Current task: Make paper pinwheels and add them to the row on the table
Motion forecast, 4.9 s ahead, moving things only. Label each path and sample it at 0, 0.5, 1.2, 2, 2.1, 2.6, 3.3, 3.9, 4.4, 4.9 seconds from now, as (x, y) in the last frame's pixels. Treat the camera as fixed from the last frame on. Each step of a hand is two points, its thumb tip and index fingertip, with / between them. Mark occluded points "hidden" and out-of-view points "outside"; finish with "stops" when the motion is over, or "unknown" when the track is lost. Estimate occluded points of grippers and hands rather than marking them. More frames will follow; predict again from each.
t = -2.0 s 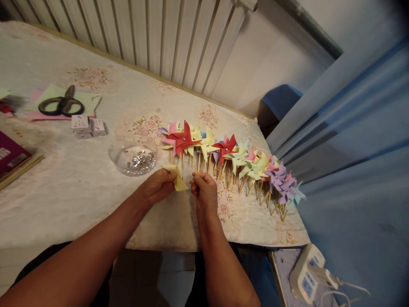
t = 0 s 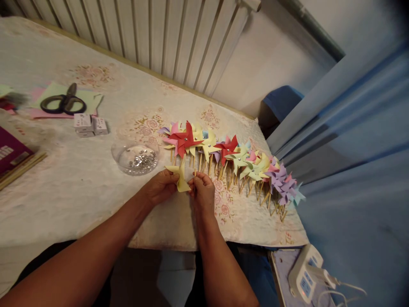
yellow paper pinwheel: (180, 178) (181, 178) (181, 179) (181, 179) (181, 179) (180, 180) (180, 183) (177, 184) stops
thin wooden stick: (194, 176) (194, 175) (194, 176) (193, 176) (193, 177) (191, 177) (186, 182) (183, 181) stops
left hand: (181, 177)/(184, 176) (182, 177)/(185, 175) (183, 178)/(184, 177) (182, 179)/(184, 178) (183, 179)/(183, 178) (182, 180)/(183, 180) (183, 182)/(184, 182) (181, 182)/(178, 181) (181, 182)/(174, 180) (181, 184)/(174, 180)
right hand: (194, 178)/(194, 175) (193, 179)/(193, 175) (192, 179)/(193, 175) (192, 179)/(192, 175) (192, 179)/(192, 175) (190, 180)/(190, 176) (185, 183)/(184, 180) (183, 185)/(184, 184) stops

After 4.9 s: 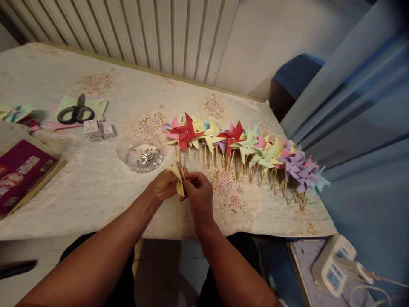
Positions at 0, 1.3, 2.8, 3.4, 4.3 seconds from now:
yellow paper pinwheel: (178, 179) (181, 177) (182, 177) (178, 163) (178, 161)
left hand: (183, 177)/(177, 174) (184, 178)/(177, 175) (184, 175)/(182, 174) (177, 163)/(176, 160) (177, 162)/(176, 161)
right hand: (183, 179)/(184, 179) (184, 179)/(185, 180) (185, 180)/(186, 180) (188, 183)/(186, 182) (186, 187)/(185, 189)

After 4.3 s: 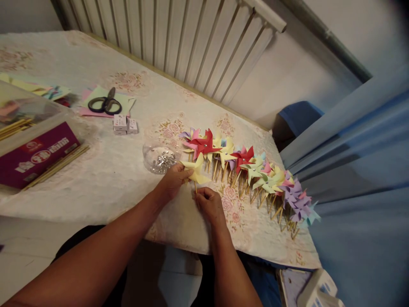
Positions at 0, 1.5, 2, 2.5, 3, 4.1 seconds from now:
yellow paper pinwheel: (195, 170) (203, 166) (203, 166) (201, 166) (204, 166) (219, 160)
thin wooden stick: (196, 188) (202, 186) (201, 187) (200, 187) (202, 186) (210, 182)
left hand: (197, 171)/(195, 169) (196, 172)/(191, 176) (193, 168)/(189, 170) (192, 167)/(188, 168) (195, 169)/(193, 172) (208, 197)/(204, 199)
right hand: (196, 195)/(194, 197) (200, 191)/(198, 190) (199, 191)/(198, 190) (198, 191)/(197, 191) (200, 190)/(199, 190) (209, 185)/(208, 183)

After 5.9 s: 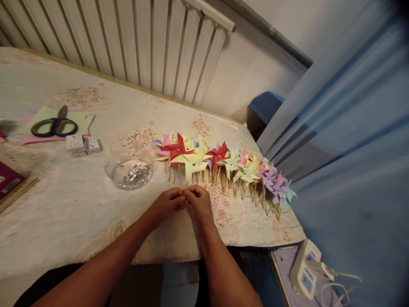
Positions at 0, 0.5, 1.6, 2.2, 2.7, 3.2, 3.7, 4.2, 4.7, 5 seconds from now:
yellow paper pinwheel: (192, 164) (192, 165) (184, 199) (195, 242) (201, 264) (198, 265) (198, 261) (201, 265) (197, 261) (194, 263)
thin wooden stick: (187, 187) (186, 187) (180, 227) (186, 290) outside outside outside outside outside outside
left hand: (187, 198)/(183, 202) (185, 198)/(182, 196) (183, 242)/(178, 243) outside outside outside outside outside outside outside
right hand: (185, 192)/(185, 195) (182, 192)/(184, 195) (178, 235)/(179, 236) (188, 303)/(186, 304) outside outside outside outside outside outside

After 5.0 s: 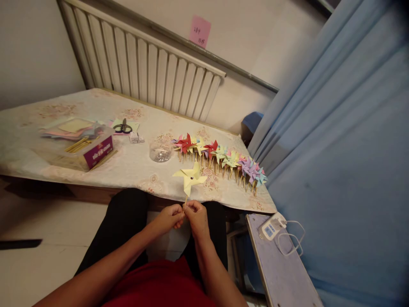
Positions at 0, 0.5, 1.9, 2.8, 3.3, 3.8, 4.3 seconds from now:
yellow paper pinwheel: (191, 178) (192, 178) (186, 181) (194, 179) (204, 173) (206, 166) (206, 166)
thin wooden stick: (186, 200) (187, 201) (183, 205) (190, 199) (200, 188) (203, 181) (203, 181)
left hand: (188, 213)/(182, 217) (178, 200)/(175, 203) (176, 177)/(180, 179) unknown
right hand: (184, 207)/(183, 208) (184, 206)/(184, 208) (181, 209)/(181, 213) (189, 204)/(188, 206) (199, 193)/(198, 194) (201, 184)/(200, 186) (201, 184)/(200, 185)

